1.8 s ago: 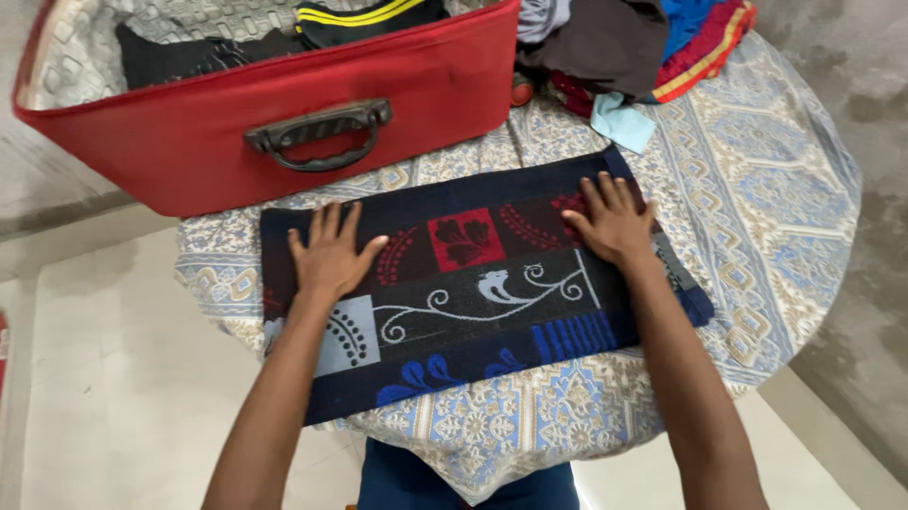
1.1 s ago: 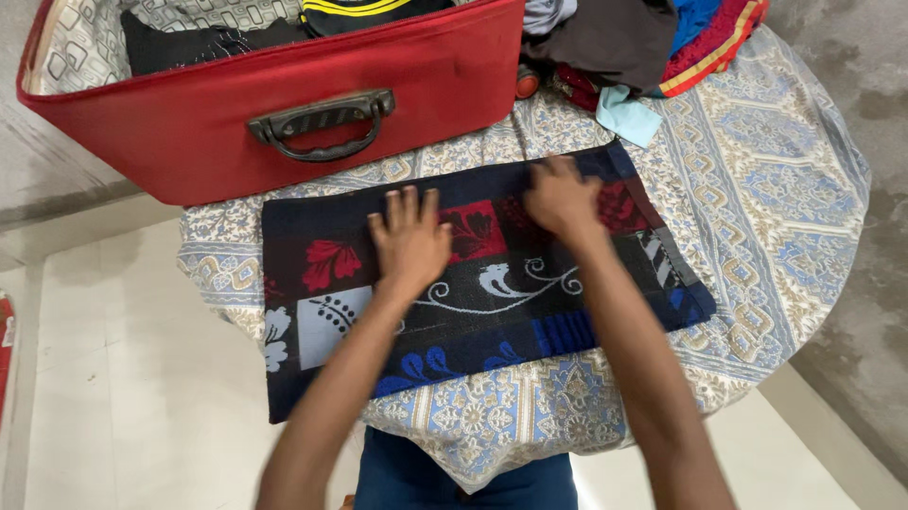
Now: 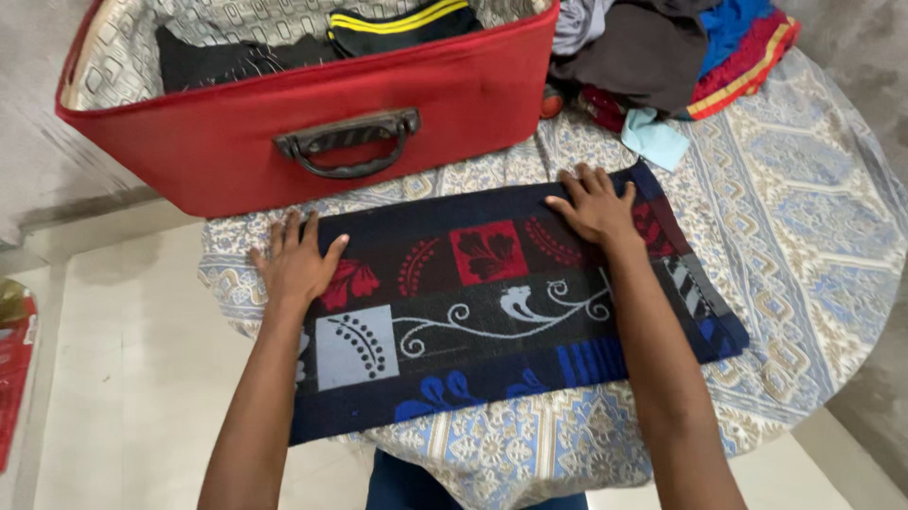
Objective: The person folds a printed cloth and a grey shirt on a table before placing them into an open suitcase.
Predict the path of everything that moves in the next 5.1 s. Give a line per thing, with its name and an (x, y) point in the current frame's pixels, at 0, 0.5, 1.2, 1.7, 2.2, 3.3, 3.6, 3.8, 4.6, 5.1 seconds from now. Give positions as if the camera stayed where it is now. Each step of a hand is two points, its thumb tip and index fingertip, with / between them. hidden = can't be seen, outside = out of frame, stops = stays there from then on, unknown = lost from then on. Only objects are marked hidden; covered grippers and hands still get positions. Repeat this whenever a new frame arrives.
dark floral printed cloth: (508, 299) (508, 299) (508, 299) (508, 299) (502, 297) (562, 284) (577, 279) (577, 275) (618, 265) (606, 262)
left hand: (343, 239)/(310, 211) (334, 244)/(301, 217) (334, 240)/(300, 215) (319, 242)/(275, 207) (310, 386)/(317, 391) (568, 352)/(555, 320) (583, 353)/(563, 328) (599, 353)/(585, 325) (581, 297)/(559, 248) (540, 238)/(502, 204)
right hand: (549, 200)/(563, 172) (584, 190)/(598, 169) (463, 357)/(457, 297) (627, 289)/(638, 247) (554, 327)/(563, 267) (546, 328)/(542, 306) (629, 271)/(592, 261) (598, 256)/(582, 238) (707, 235)/(699, 185) (695, 279)/(725, 258)

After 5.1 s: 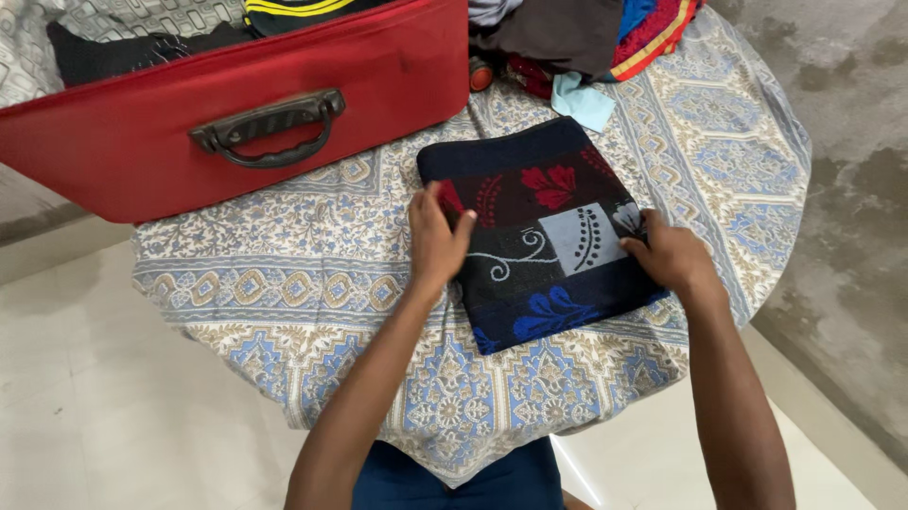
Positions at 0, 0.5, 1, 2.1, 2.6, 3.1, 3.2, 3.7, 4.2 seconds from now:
dark floral printed cloth: (542, 231) (556, 236) (551, 231) (545, 234) (544, 236) (502, 229) (473, 248) (439, 284) (439, 284)
left hand: (475, 213)/(436, 184) (480, 186)/(439, 164) (463, 178)/(423, 166) (479, 223)/(428, 196) (484, 215)/(445, 199) (419, 208)/(388, 171) (383, 229)/(350, 193) (425, 347)/(390, 281) (363, 332)/(325, 299)
right hand: (622, 237)/(648, 215) (515, 331)/(527, 277) (489, 332)/(468, 304) (614, 213)/(631, 227) (601, 215)/(623, 217) (584, 211)/(595, 188) (555, 231)/(572, 201) (474, 352)/(466, 291) (480, 352)/(473, 296)

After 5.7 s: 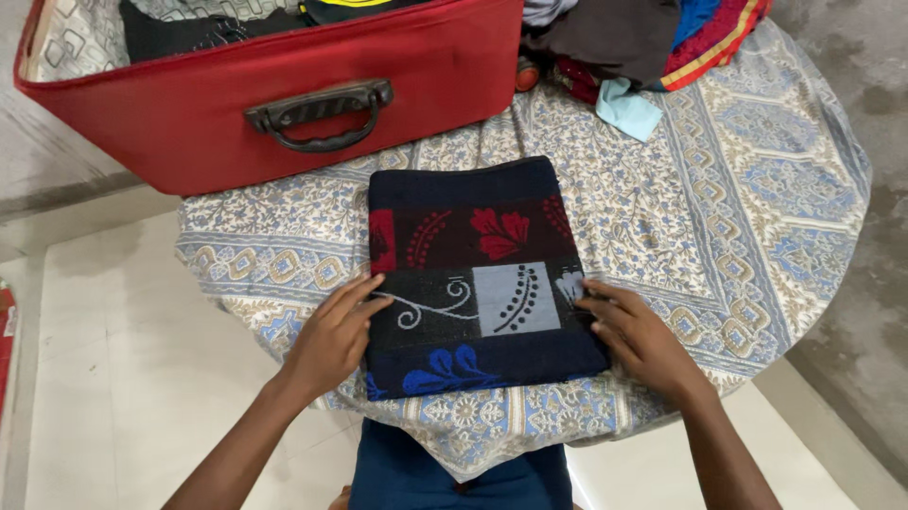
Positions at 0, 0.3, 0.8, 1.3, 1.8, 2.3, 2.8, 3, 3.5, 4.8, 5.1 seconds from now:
dark floral printed cloth: (478, 278) (478, 278) (478, 278) (479, 251) (475, 248) (469, 208) (467, 197) (461, 192) (458, 187) (475, 275) (476, 277)
left hand: (362, 325)/(387, 297) (348, 312)/(394, 289) (365, 321)/(399, 298) (375, 250)/(377, 251) (370, 251)/(383, 243) (407, 232)/(390, 227) (389, 184)/(373, 198) (376, 183)/(383, 204) (381, 184)/(362, 182) (395, 256)/(347, 234) (408, 289)/(368, 217)
right hand: (595, 322)/(577, 298) (613, 325)/(573, 291) (593, 331)/(573, 303) (586, 288)/(584, 280) (567, 315)/(563, 265) (557, 194)/(557, 179) (540, 197)/(579, 153) (541, 157)/(561, 134) (528, 161)/(549, 145) (546, 233)/(569, 234) (537, 253)/(568, 250)

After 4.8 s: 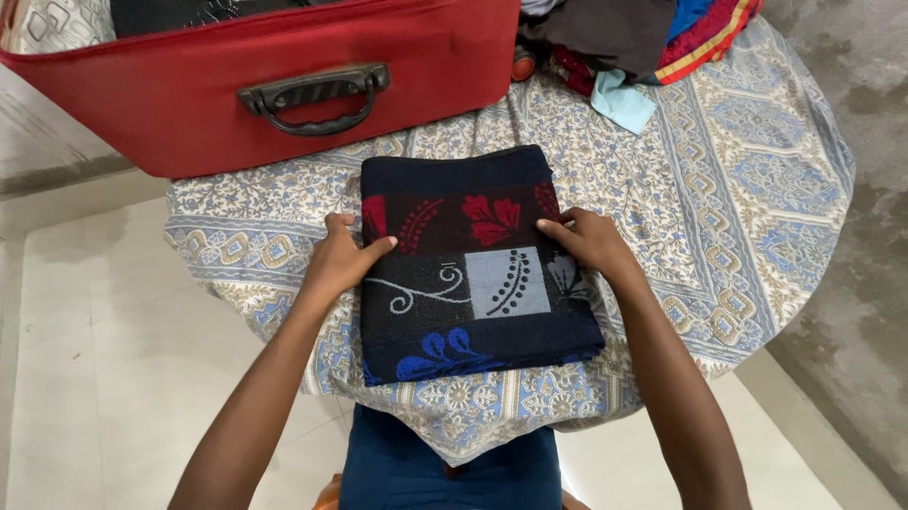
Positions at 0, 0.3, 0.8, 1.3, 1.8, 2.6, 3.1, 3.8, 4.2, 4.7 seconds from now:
dark floral printed cloth: (471, 264) (472, 265) (474, 255) (474, 243) (468, 253) (461, 251) (465, 247) (456, 243) stops
left hand: (392, 243)/(344, 220) (406, 275)/(366, 203) (398, 276)/(387, 200) (361, 275)/(354, 203) (371, 213)/(345, 193) (434, 309)/(431, 242) (385, 230)/(381, 231) (378, 221)/(385, 219) (374, 203)/(381, 204) (372, 224)/(354, 199)
right hand: (543, 223)/(564, 225) (533, 243)/(563, 241) (552, 265)/(588, 171) (588, 271)/(613, 223) (556, 185)/(572, 178) (494, 304)/(492, 241) (549, 225)/(575, 197) (508, 264)/(526, 216) (554, 273)/(530, 232) (533, 302)/(514, 260)

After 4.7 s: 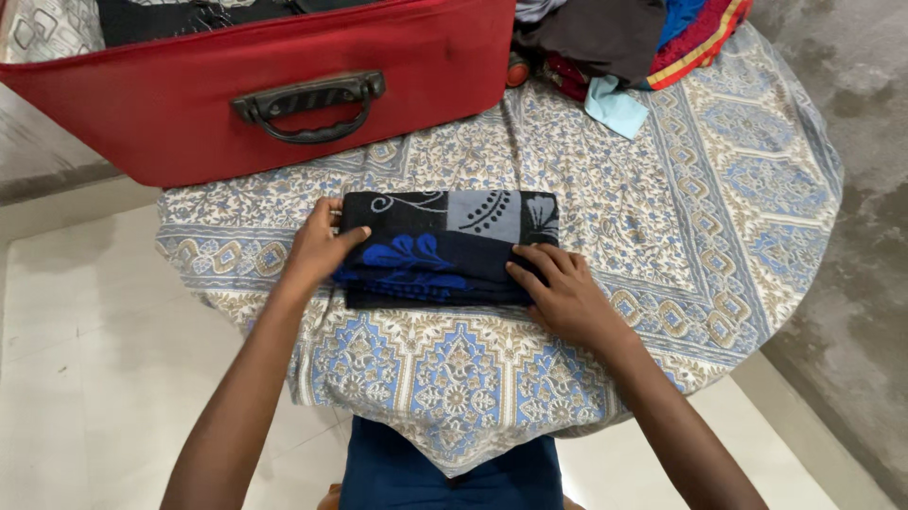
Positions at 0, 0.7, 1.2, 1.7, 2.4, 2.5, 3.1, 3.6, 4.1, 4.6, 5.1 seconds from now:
left hand: (367, 230)/(348, 205) (440, 246)/(419, 194) (436, 268)/(403, 212) (397, 236)/(381, 207) (354, 204)/(341, 218) (366, 211)/(344, 240) (366, 222)/(349, 215) (436, 240)/(408, 185) (462, 267)/(442, 206) (435, 273)/(381, 212) (405, 263)/(346, 218)
right hand: (529, 308)/(510, 266) (464, 241)/(478, 189) (469, 239)/(478, 191) (488, 221)/(484, 189) (528, 206)/(556, 186) (525, 206)/(562, 207) (552, 187)/(547, 198) (524, 200)/(552, 156) (473, 255)/(484, 203) (493, 244)/(514, 195) (498, 237)/(514, 195)

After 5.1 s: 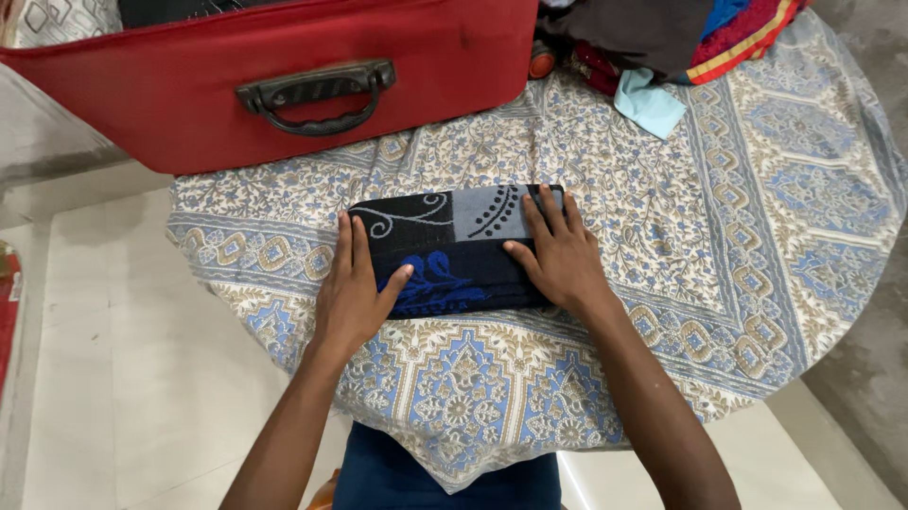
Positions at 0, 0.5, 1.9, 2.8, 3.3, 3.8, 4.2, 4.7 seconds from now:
dark floral printed cloth: (457, 251) (459, 260) (432, 224) (417, 154) outside outside outside outside
left hand: (409, 267)/(352, 218) (370, 244)/(337, 234) (341, 232)/(356, 223) (307, 222)/(316, 219) outside (353, 23)/(342, 34) (373, 66)/(345, 54) (366, 72)/(368, 82)
right hand: (509, 243)/(529, 198) (541, 226)/(577, 245) (563, 218)/(564, 192) (557, 216)/(561, 189) outside outside outside (494, 39)/(501, 41)

